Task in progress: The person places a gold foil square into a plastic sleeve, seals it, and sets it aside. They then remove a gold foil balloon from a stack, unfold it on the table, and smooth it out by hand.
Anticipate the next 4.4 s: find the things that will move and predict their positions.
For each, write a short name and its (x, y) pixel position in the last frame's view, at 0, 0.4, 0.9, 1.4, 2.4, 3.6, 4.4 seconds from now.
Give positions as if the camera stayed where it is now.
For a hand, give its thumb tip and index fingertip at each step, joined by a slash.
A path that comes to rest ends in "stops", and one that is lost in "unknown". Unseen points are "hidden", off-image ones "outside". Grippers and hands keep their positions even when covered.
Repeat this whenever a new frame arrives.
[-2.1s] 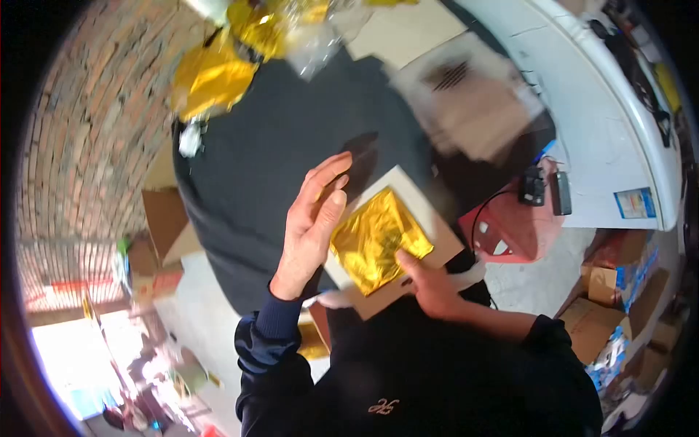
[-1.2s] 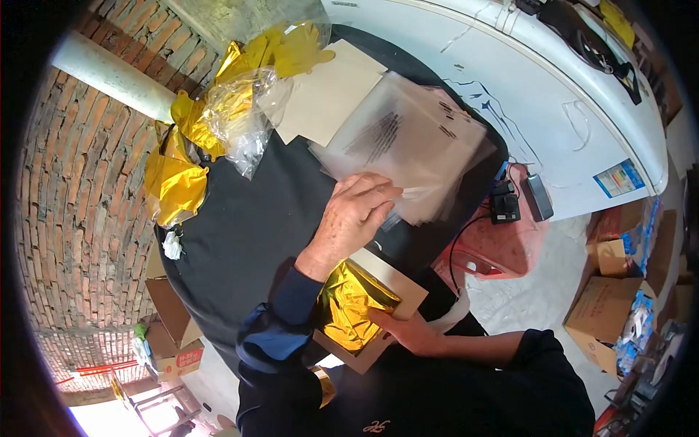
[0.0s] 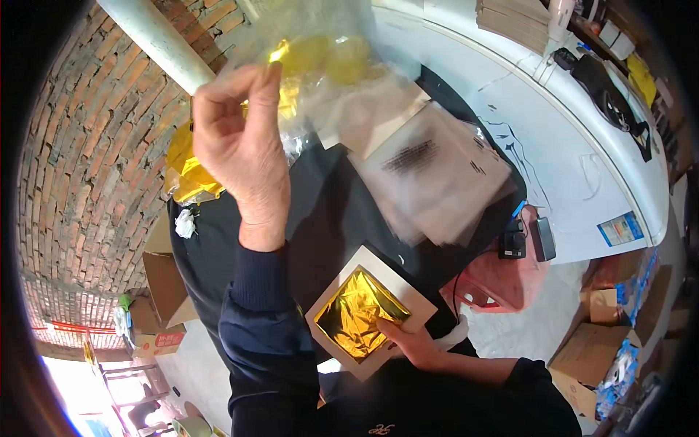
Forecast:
folded gold foil on cardboard backing card: (364, 314) (366, 314) (363, 315) (362, 314) (368, 324) (360, 331) (355, 316)
clear plastic sleeve: (322, 66) (402, 147) (399, 174) (268, 234) (265, 297) stops
left hand: (267, 74)/(254, 78) (391, 191)/(389, 186) (379, 192)/(378, 185) (248, 262)/(240, 262) (297, 314)/(279, 304) (280, 306)/(276, 305) (284, 325)/(279, 325)
right hand: (378, 324)/(373, 317) (377, 326)/(373, 320) (376, 328)/(372, 319) (384, 329)/(382, 311) (380, 314)/(374, 301) (368, 319)/(367, 311) (370, 308)/(364, 296)

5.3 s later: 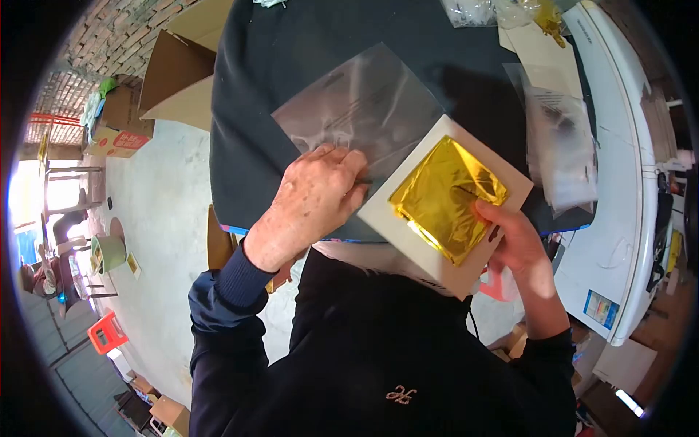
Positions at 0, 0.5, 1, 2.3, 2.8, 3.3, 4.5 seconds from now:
folded gold foil on cardboard backing card: (448, 201) (444, 201) (428, 202) (426, 165) (428, 164) (427, 181) (431, 161)
clear plastic sleeve: (358, 118) (356, 120) (355, 120) (362, 83) (379, 88) (383, 129) (417, 113)
left hand: (358, 182)/(355, 173) (349, 191)/(348, 186) (349, 194)/(351, 190) (390, 126)/(382, 117) (394, 147)/(394, 131) (397, 190)/(398, 183) (334, 169)/(343, 137)
right hand: (482, 202)/(468, 189) (474, 204)/(463, 185) (458, 208)/(448, 189) (448, 162)/(439, 149) (452, 173)/(448, 145) (450, 201)/(445, 175) (449, 210)/(459, 181)

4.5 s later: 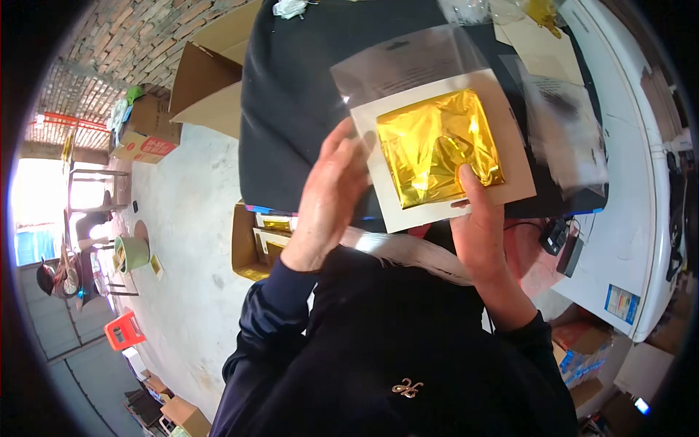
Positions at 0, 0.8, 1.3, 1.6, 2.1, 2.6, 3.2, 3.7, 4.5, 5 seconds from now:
folded gold foil on cardboard backing card: (439, 147) (435, 134) (434, 154) (427, 157) stops
clear plastic sleeve: (421, 101) (427, 108) (423, 134) stops
left hand: (346, 141)/(355, 121) (370, 154)/(390, 126) (380, 167)/(390, 154) (363, 169)/(349, 144) (363, 197)/(363, 172) (372, 213)/(370, 185) (385, 205)/(373, 163) (377, 202)/(370, 165) (362, 195)/(352, 154) (354, 188)/(351, 144)
right hand: (455, 184)/(461, 156) (450, 165)/(456, 143) (467, 158)/(446, 154) (443, 239)/(443, 255) (416, 169)/(410, 127) (408, 179)/(407, 129) (408, 179)/(405, 131) (407, 181)/(401, 136) (384, 168)/(370, 124) (381, 159)/(371, 120)

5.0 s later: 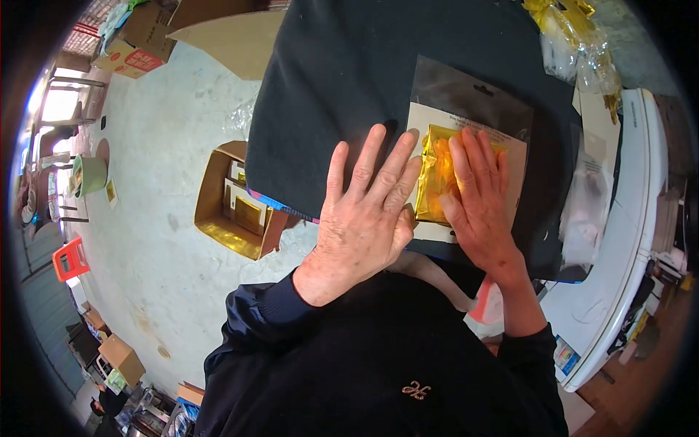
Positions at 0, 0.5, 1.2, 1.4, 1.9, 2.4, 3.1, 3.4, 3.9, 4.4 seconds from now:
left hand: (402, 212)/(417, 159) (402, 210)/(416, 166) (406, 212)/(420, 173) (398, 215)/(423, 176) (409, 213)/(421, 153) (423, 203)/(417, 143) (422, 197)/(431, 151) (423, 197)/(425, 155) (436, 203)/(445, 155) (436, 203)/(438, 161)
right hand: (445, 192)/(451, 142) (443, 194)/(449, 144) (436, 195)/(434, 150) (434, 196)/(433, 150) (431, 196)/(434, 151) (430, 198)/(451, 144) (428, 199)/(442, 146) (427, 198)/(439, 146) (428, 198)/(440, 147) (440, 194)/(441, 144)

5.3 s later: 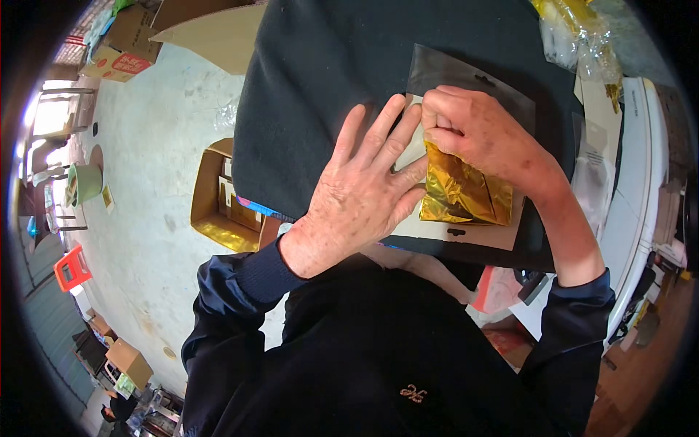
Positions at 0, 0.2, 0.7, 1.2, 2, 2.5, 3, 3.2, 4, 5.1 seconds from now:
left hand: (421, 194)/(429, 157) (419, 198)/(427, 159) (408, 216)/(418, 181) (421, 239)/(438, 207) (442, 248)/(462, 204) (457, 233)/(478, 183) (487, 226)/(509, 169) (483, 226)/(506, 171) stops
right hand: (434, 129)/(443, 125) (432, 129)/(438, 117) (429, 129)/(437, 122) (427, 128)/(439, 122) (432, 122)/(442, 119) (436, 130)/(440, 123) (423, 131)/(423, 116) (423, 127)/(418, 114) (445, 127)/(446, 125) (498, 242)/(508, 229)

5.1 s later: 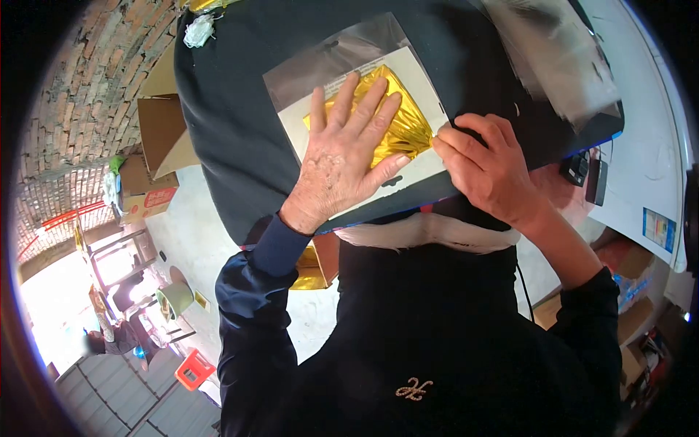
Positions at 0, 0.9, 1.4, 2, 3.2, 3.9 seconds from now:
left hand: (411, 159)/(396, 97) (407, 155)/(392, 99) (404, 153)/(397, 94) (354, 183)/(352, 153) (180, 376)/(199, 332) (401, 265)/(415, 260)

